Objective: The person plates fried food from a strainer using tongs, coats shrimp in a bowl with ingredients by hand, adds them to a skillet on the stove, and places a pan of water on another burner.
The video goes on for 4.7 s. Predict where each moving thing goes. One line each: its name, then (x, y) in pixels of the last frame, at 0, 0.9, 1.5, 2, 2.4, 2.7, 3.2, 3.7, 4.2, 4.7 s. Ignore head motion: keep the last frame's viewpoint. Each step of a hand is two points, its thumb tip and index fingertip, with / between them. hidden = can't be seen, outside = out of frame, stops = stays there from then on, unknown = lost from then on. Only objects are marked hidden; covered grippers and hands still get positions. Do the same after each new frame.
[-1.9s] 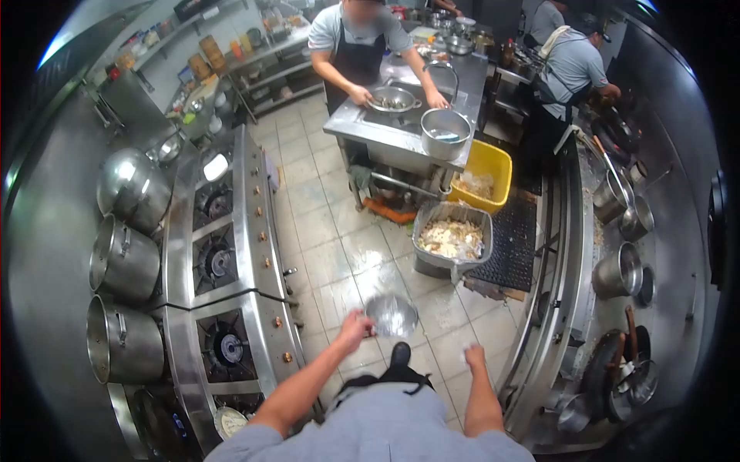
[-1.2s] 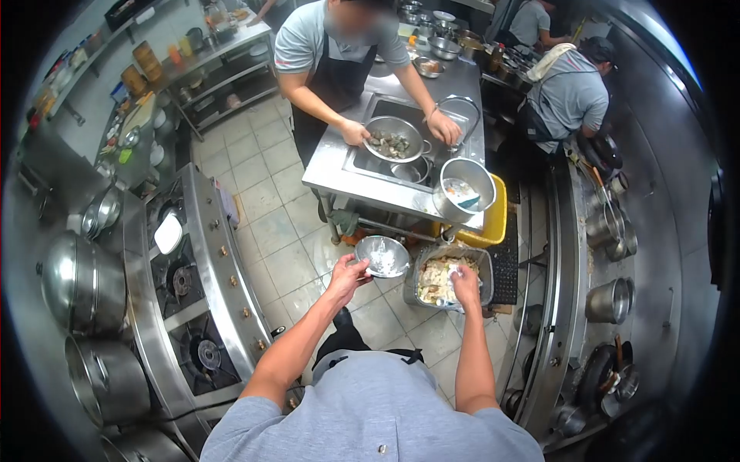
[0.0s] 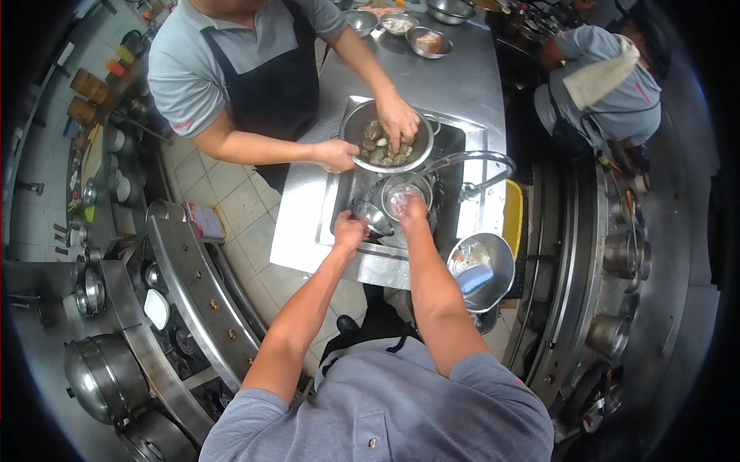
curved chrome faucet spout: (476, 156) (476, 156) (476, 156) (472, 153) (465, 145) (477, 129) stops
left hand: (368, 219)/(350, 212) (396, 192)/(399, 191) (402, 198)/(394, 193) (349, 279)/(342, 269) (313, 370)/(303, 369) (342, 429)/(339, 429) (375, 458)/(373, 457) (414, 453)/(416, 450) (407, 448)/(412, 445) (404, 456)/(408, 452)
right hand: (404, 196)/(406, 189) (403, 181)/(399, 179) (405, 166)/(396, 163) (422, 182)/(424, 181) (419, 210)/(429, 205) (390, 245)/(393, 234) (300, 337)/(292, 328) (278, 354)/(269, 347) (277, 354)/(275, 350) (308, 335)/(309, 330)

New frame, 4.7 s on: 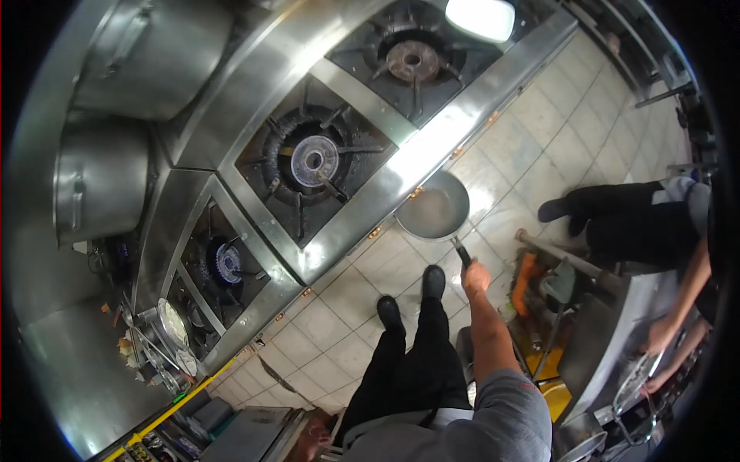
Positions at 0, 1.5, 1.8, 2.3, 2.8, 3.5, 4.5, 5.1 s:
gray frying pan with black handle: (432, 206) (473, 338) (497, 319) (463, 356) (381, 405) (365, 363) (350, 364) (438, 361)
left hand: (325, 430)/(324, 425) (257, 336)/(261, 330) (259, 332)/(260, 331) (289, 336)/(294, 333) (365, 382)/(378, 383) (364, 370)/(358, 371) (342, 374)/(336, 375) (411, 374)/(407, 378)
right hand: (464, 265)/(471, 265) (497, 397)/(500, 402) (517, 381)/(521, 385) (474, 404)/(478, 409) (400, 417)/(404, 424) (460, 421)/(463, 414) (463, 426)/(458, 428) (483, 409)/(479, 407)

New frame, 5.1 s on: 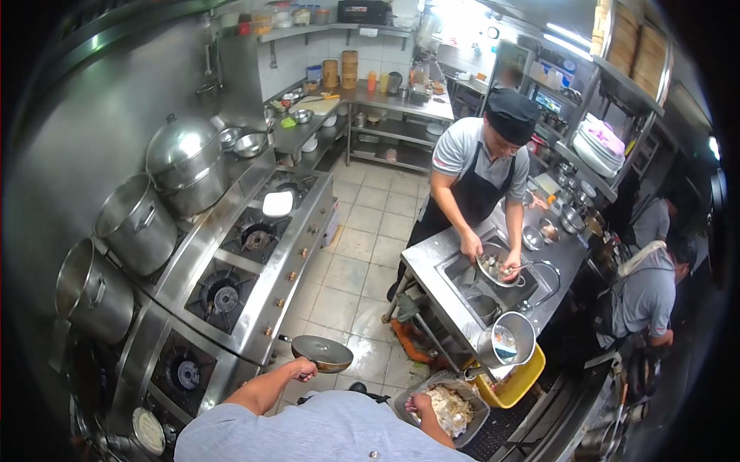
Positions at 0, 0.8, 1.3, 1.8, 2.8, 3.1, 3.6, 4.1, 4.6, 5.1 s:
gray frying pan with black handle: (321, 353) (330, 312) (331, 297) (322, 300) (314, 307) (314, 308) (317, 306) (315, 306) (318, 304) (332, 275)
left hand: (316, 374)/(313, 374) (332, 334)/(329, 332) (324, 317)/(321, 315) (315, 314)/(314, 312) (307, 320)/(305, 318) (309, 321)/(307, 319) (311, 319)/(308, 317) (310, 319)/(307, 318) (309, 318)/(307, 316) (309, 301)/(307, 301)
right hand: (412, 395)/(409, 398) (423, 374)/(419, 373) (426, 414)/(427, 419) (382, 423)/(382, 424) (395, 411)/(393, 409) (391, 414)/(387, 415) (391, 414)/(389, 412) (389, 412)/(387, 411) stops

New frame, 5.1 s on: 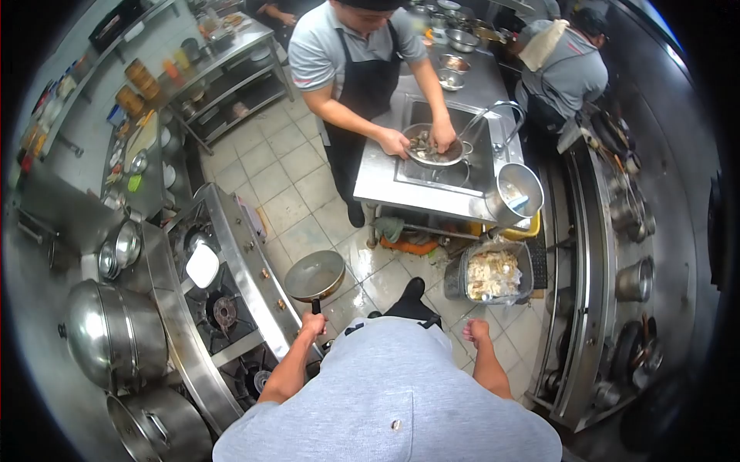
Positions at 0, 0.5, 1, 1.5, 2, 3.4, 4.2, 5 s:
gray frying pan with black handle: (316, 276) (297, 242) (333, 229) (400, 221) (415, 209) (456, 173) (462, 167) (460, 166)
curved chrome faucet spout: (508, 104) (508, 104) (508, 104) (508, 104) (508, 104) (502, 110) (503, 122) (495, 108)
left hand: (325, 318)/(324, 320) (302, 319)/(292, 305) (311, 328)/(302, 309) (354, 312)/(348, 290) (376, 301)/(371, 280) (451, 244)/(435, 242) (452, 238)/(442, 232) (451, 234)/(439, 230)
right hand: (471, 322)/(468, 321) (473, 330)/(471, 328) (476, 329)/(474, 328) (482, 336)/(481, 334) (542, 234)/(540, 232) (496, 108)/(497, 111) (498, 121)/(500, 120) (499, 115)/(501, 118)

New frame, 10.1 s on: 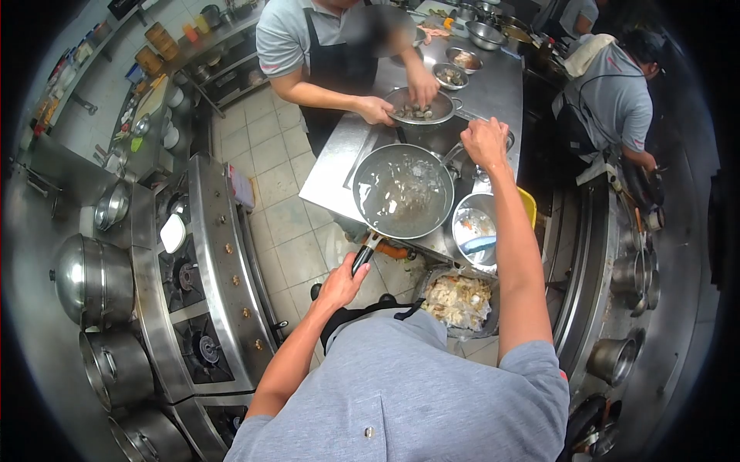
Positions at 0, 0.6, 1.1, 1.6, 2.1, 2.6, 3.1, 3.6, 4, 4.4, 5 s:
gray frying pan with black handle: (402, 192) (404, 190) (403, 191) (401, 195) (384, 236) (332, 296) (242, 342) (208, 347) (200, 346) (196, 348) (190, 342)
curved chrome faucet spout: (483, 120) (481, 120) (484, 122) (485, 122) (474, 136) (474, 136) (474, 136) hidden hidden hidden hidden
left hand: (369, 266)/(358, 264) (366, 272)/(355, 263) (364, 277)/(355, 264) (360, 285)/(354, 275) (339, 332)/(336, 319) (310, 404)/(302, 392) (263, 438)/(253, 430) (232, 410)/(227, 408) (227, 395)/(223, 394) (230, 401)/(234, 400) outside
right hand: (467, 132)/(474, 135) (468, 131)/(474, 133) (468, 132)/(474, 135) (469, 132)/(474, 135) (422, 248)/(435, 267) (358, 335)/(353, 322) (253, 367)/(256, 364) (203, 350)/(208, 348) (223, 325)/(231, 332) (256, 343)/(260, 343) (316, 364)/(318, 362)

